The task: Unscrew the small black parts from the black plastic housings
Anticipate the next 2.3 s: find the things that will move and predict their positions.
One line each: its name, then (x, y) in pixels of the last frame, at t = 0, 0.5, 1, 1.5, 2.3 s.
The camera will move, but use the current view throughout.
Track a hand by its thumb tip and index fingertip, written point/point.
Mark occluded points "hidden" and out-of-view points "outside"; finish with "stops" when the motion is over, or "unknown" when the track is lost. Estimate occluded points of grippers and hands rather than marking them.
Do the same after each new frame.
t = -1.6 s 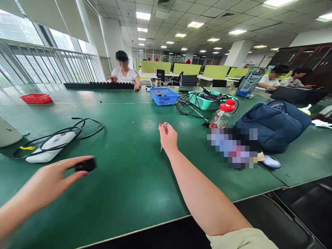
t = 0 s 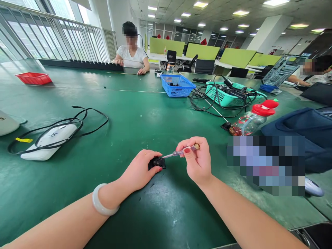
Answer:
right hand: (185, 147)/(187, 148) (180, 149)/(183, 147) (185, 141)/(186, 142) stops

